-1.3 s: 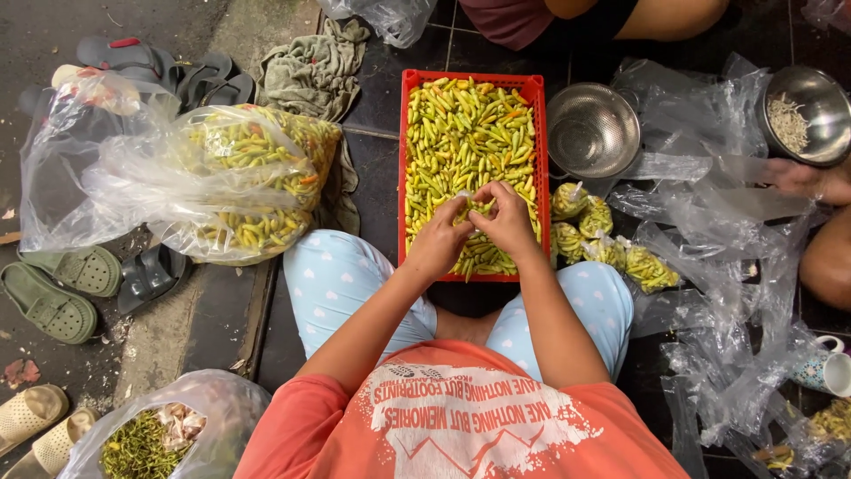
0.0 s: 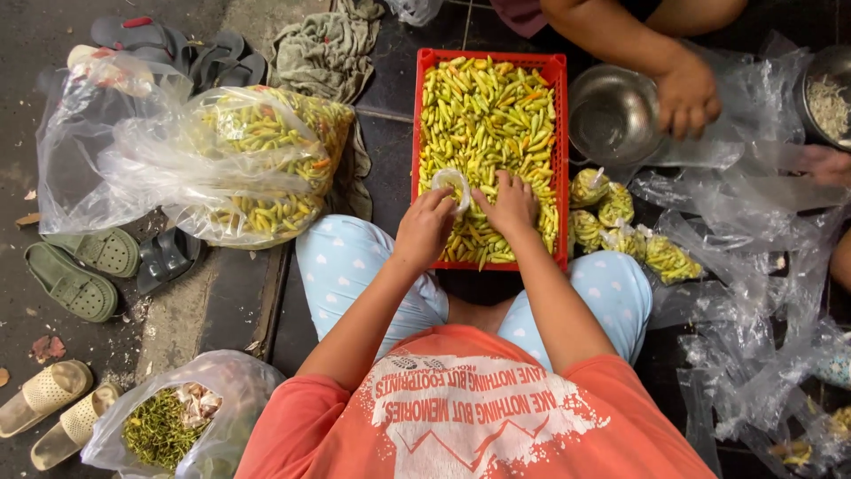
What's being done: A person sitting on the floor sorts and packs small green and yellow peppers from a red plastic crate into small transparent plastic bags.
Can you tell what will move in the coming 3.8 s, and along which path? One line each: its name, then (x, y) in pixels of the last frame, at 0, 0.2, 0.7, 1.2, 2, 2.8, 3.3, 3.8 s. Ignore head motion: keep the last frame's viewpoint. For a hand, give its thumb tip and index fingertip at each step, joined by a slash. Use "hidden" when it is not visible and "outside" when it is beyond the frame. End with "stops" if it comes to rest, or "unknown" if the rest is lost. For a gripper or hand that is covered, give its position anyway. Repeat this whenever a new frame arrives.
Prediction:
small transparent plastic bag: (449, 189) (450, 185) (460, 188) (463, 187) (462, 187) (469, 196) (470, 193) (450, 179)
handful of green and yellow peppers: hidden hidden (515, 180) (509, 164) (473, 181) (471, 194) (466, 197) (448, 181)
left hand: (453, 215)/(454, 209) (455, 212)/(456, 208) (461, 214)/(462, 210) (467, 215)/(467, 212) (471, 214)/(476, 208) (478, 216)/(480, 215) (469, 215)/(469, 212) (455, 203)/(454, 199)
right hand: (472, 185)/(498, 172) (470, 195)/(486, 174) (524, 157)/(511, 149) (528, 138)/(510, 136) (474, 170)/(465, 163) (481, 176)/(471, 167) (479, 192)/(486, 161) (466, 194)/(475, 164)

